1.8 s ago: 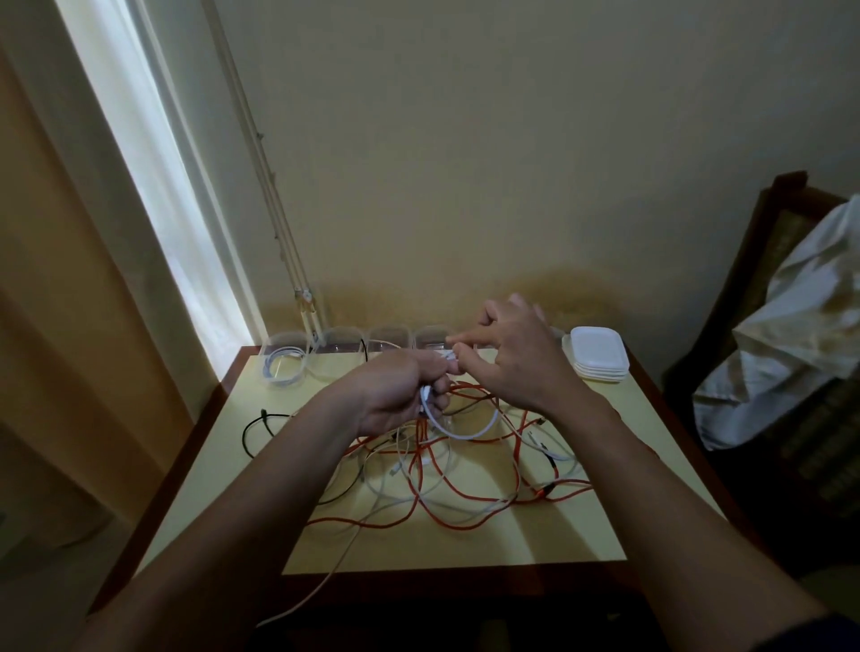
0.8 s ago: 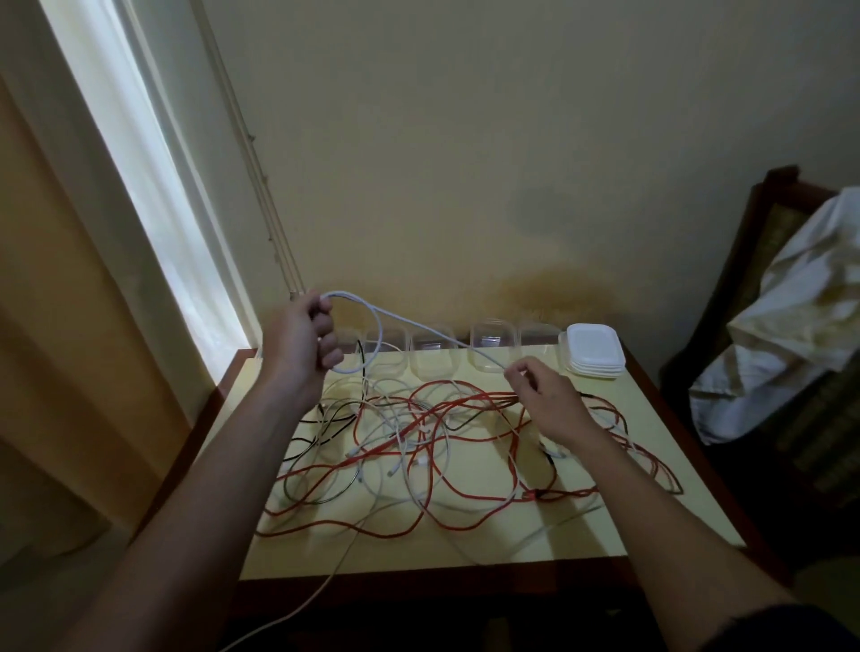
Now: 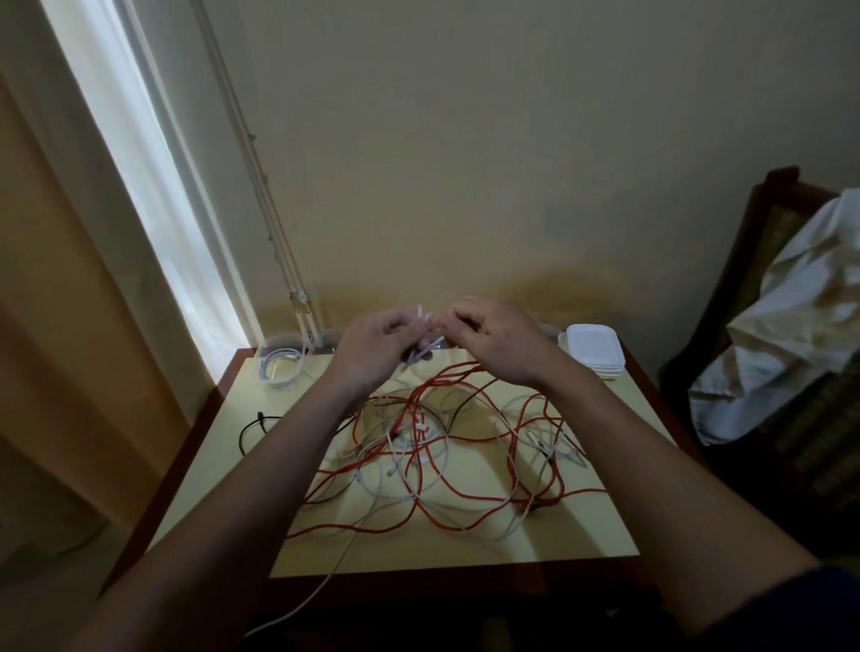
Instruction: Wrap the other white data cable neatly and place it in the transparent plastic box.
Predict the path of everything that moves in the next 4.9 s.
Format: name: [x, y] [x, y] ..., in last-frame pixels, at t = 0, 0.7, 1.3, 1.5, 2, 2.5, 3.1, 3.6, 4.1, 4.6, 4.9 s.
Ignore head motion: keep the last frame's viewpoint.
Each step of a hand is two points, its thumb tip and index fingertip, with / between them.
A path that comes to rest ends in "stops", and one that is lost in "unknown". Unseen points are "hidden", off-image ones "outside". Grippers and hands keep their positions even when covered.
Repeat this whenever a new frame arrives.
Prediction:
white data cable: [425, 344] [442, 361] [389, 326] [361, 309] [352, 297] [351, 295] [348, 288] [429, 325] [442, 352] [446, 363] [423, 348]
left hand: [424, 317]/[427, 341] [424, 300]/[424, 332] [349, 275]/[374, 277] [312, 264]/[334, 262] [310, 278]/[323, 270] [316, 275]/[328, 269] [326, 270]/[320, 263] [428, 303]/[435, 283] [422, 274]/[463, 293] [428, 293]/[426, 322] [391, 287]/[386, 311]
right hand: [441, 318]/[455, 344] [450, 308]/[447, 345] [476, 387]/[486, 403] [511, 396]/[513, 420] [510, 286]/[490, 290] [497, 217]/[500, 236] [494, 338]/[516, 360] [431, 307]/[451, 352] [451, 282]/[445, 287] [448, 297]/[444, 345] [481, 317]/[506, 342]

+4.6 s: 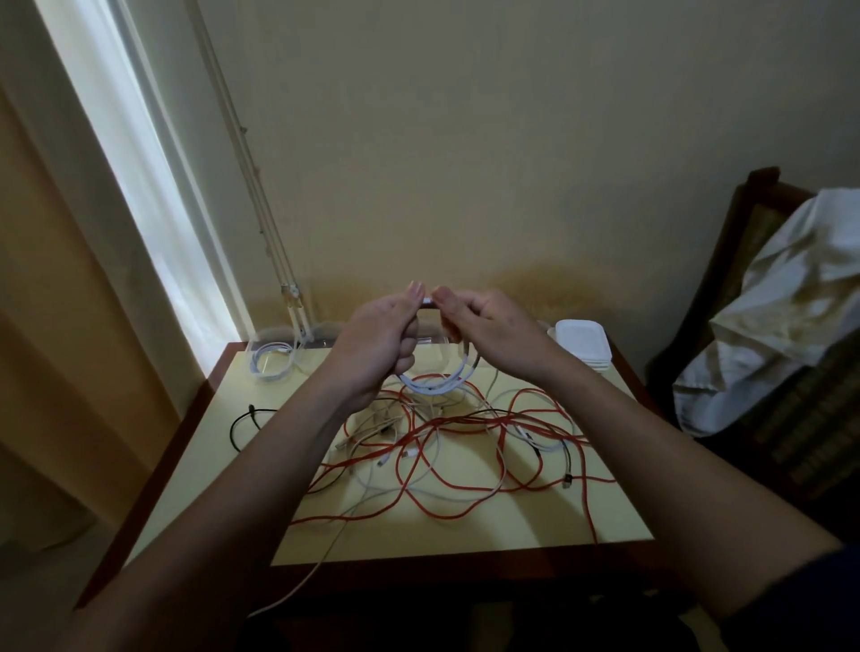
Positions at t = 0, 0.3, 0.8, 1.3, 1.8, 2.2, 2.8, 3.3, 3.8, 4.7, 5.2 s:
white data cable: [435, 352] [413, 338] [371, 314] [386, 334] [427, 396] [429, 384] [384, 351] [404, 379] [433, 397] [395, 378] [424, 375]
left hand: [419, 283]/[416, 311] [382, 278]/[377, 301] [323, 276]/[319, 300] [354, 298]/[362, 286] [422, 342]/[446, 345] [416, 320]/[436, 334] [356, 310]/[368, 300] [364, 337]/[380, 334] [393, 357]/[410, 356] [367, 319]/[390, 325] [379, 332]/[404, 326]
right hand: [437, 288]/[434, 334] [470, 308]/[494, 333] [503, 351]/[505, 360] [449, 415]/[457, 432] [425, 339]/[425, 352] [430, 328]/[428, 342] [466, 398]/[457, 400] [482, 401]/[476, 414] [472, 386]/[450, 396] [505, 422]/[504, 428] [472, 416]/[479, 423]

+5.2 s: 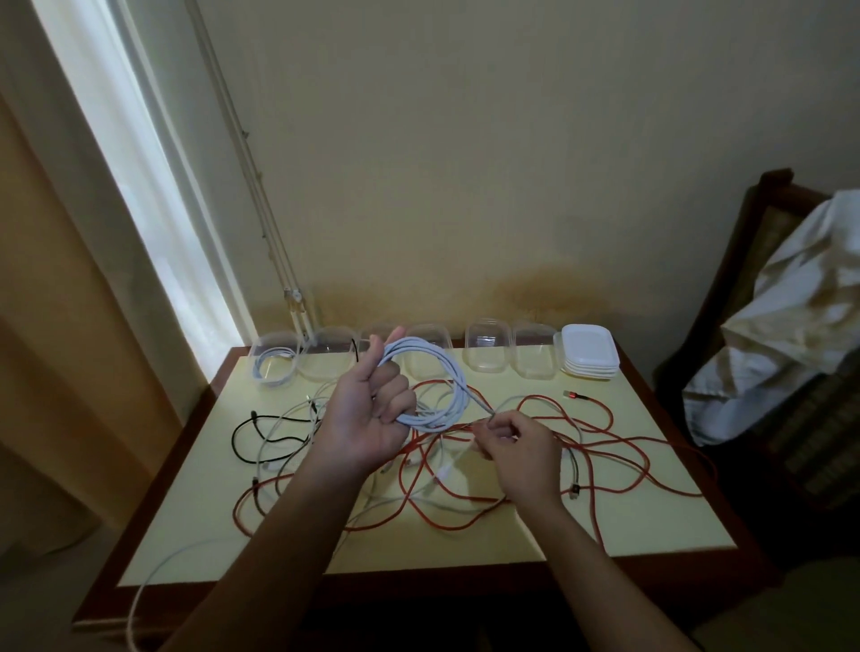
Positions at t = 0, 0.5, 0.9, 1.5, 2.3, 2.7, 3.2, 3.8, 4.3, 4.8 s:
white data cable: [427, 384] [420, 381] [429, 381] [430, 413] [436, 385] [447, 375] [453, 377] [442, 424] [419, 401] [374, 382]
left hand: [381, 341]/[406, 335] [374, 347]/[391, 339] [379, 346]/[403, 338] [404, 406]/[423, 396] [395, 346]/[428, 355] [397, 357]/[442, 359] [415, 355]/[440, 356] [423, 383]/[436, 398] [392, 352]/[407, 371] [330, 365]/[345, 371]
right hand: [476, 427]/[483, 434] [460, 410]/[454, 412] [440, 387]/[426, 396] [435, 448]/[429, 427] [489, 447]/[481, 448] [472, 421]/[471, 411] [460, 402]/[454, 386] [442, 420]/[438, 404] [457, 424]/[448, 421] [420, 400]/[406, 381]

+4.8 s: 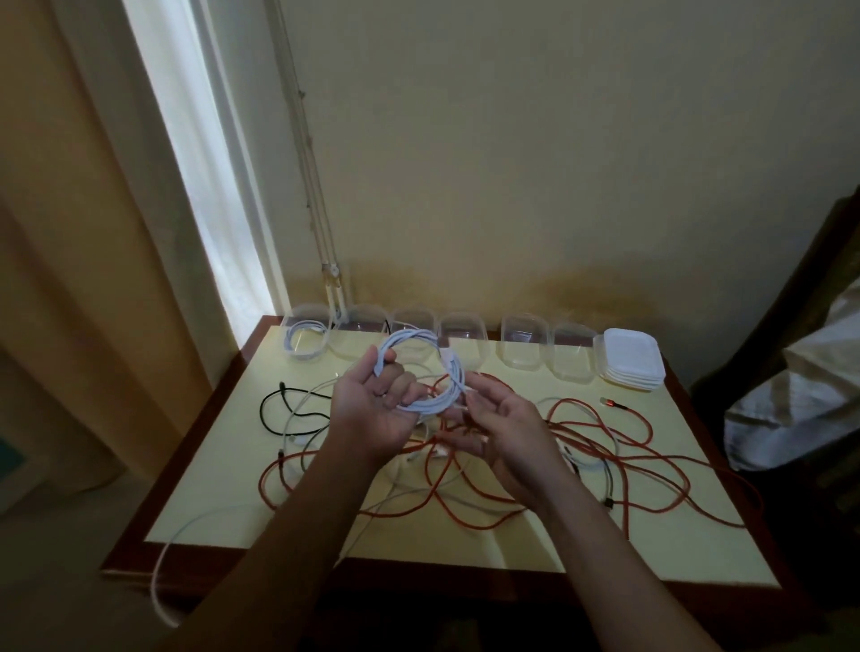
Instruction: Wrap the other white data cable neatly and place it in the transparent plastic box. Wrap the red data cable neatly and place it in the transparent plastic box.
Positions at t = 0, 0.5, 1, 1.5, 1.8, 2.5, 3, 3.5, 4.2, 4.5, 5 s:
white data cable: [419, 371] [337, 335] [308, 332] stops
red data cable: [564, 444] [564, 444] [564, 444] [564, 444] [564, 444] [564, 444] [564, 444] [519, 437] [562, 379] [567, 342] [491, 346]
left hand: [377, 349]/[394, 358] [291, 343]/[312, 347] [309, 350]/[276, 333] [301, 347]/[280, 333] [302, 349]/[280, 333] [345, 359]/[329, 340] [454, 439]/[452, 419] [487, 477]/[490, 454] [522, 392]/[527, 426] [544, 356]/[535, 391] [400, 294]/[401, 303]
right hand: [468, 397]/[454, 374] [372, 329]/[362, 320] [325, 307]/[318, 303] [286, 335]/[302, 311] [285, 340]/[295, 316] [378, 353]/[375, 337] [567, 475]/[556, 479] [629, 546]/[613, 527] [600, 378]/[603, 386] [572, 348]/[566, 352] [573, 386]/[578, 409]

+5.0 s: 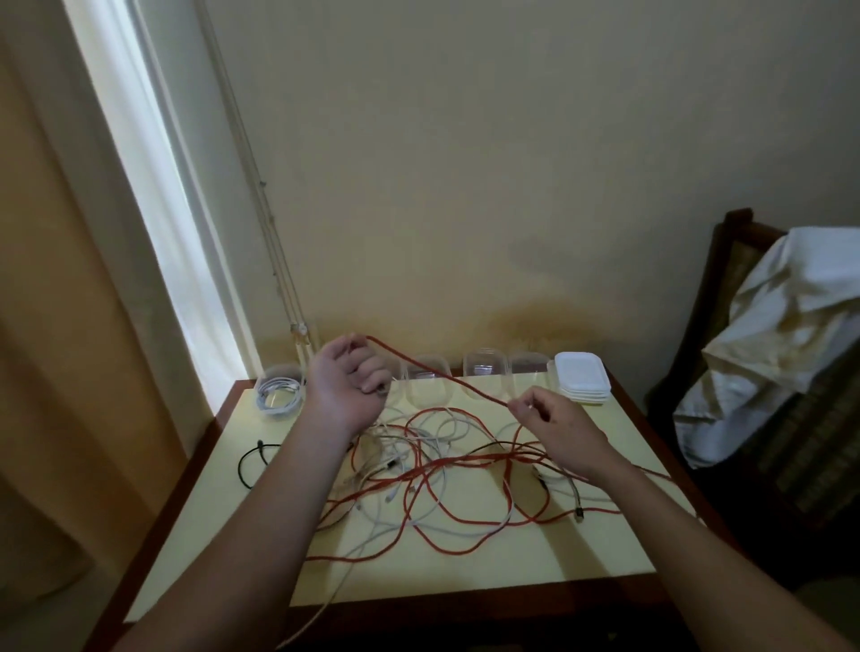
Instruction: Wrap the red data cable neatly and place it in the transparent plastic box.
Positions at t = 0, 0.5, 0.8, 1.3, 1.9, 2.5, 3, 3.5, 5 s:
red data cable: [437, 374] [425, 414] [451, 412] [465, 432] [424, 426] [354, 365] [383, 267] [309, 275] [419, 350]
left hand: [357, 341]/[357, 347] [343, 339]/[363, 336] [445, 406]/[469, 423] [455, 406]/[435, 441] [394, 440]/[366, 489] [274, 365]/[249, 408] [276, 307]/[249, 336] [136, 263]/[100, 288] [337, 357]/[330, 369]
right hand: [512, 399]/[519, 420] [484, 437]/[485, 452] [471, 410]/[478, 431] [463, 412]/[480, 430] [477, 459]/[493, 487] [503, 436]/[508, 438] [518, 252]/[510, 294] [517, 327]/[547, 337] [578, 342]/[583, 372]

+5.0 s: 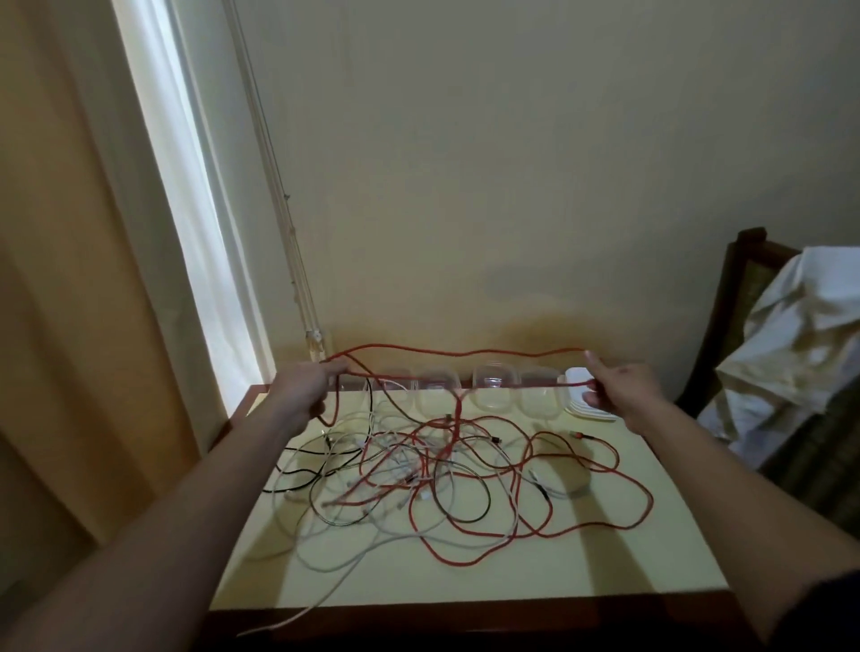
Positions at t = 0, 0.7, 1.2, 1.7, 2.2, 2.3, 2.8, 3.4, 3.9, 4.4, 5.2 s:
red data cable: [430, 359] [424, 397] [323, 318] [418, 377] [431, 440] [437, 461] [399, 491] [458, 613] outside [494, 631] [328, 428]
left hand: [350, 360]/[342, 372] [423, 362]/[419, 371] [284, 288]/[284, 299] [402, 344]/[366, 382] [428, 356]/[423, 395] [432, 378]/[444, 377] [322, 438]/[372, 416] [419, 504]/[439, 451] [488, 600]/[540, 566] [434, 566]/[486, 510] [244, 401]/[289, 344]
right hand: [587, 353]/[591, 383] [453, 457]/[442, 437] [569, 472]/[578, 468] [466, 395]/[463, 385] [443, 374]/[435, 399] [448, 388]/[435, 413] [519, 506]/[518, 523] [501, 597]/[516, 637] [545, 578]/[542, 574] [547, 561]/[510, 600] [571, 529]/[568, 542]

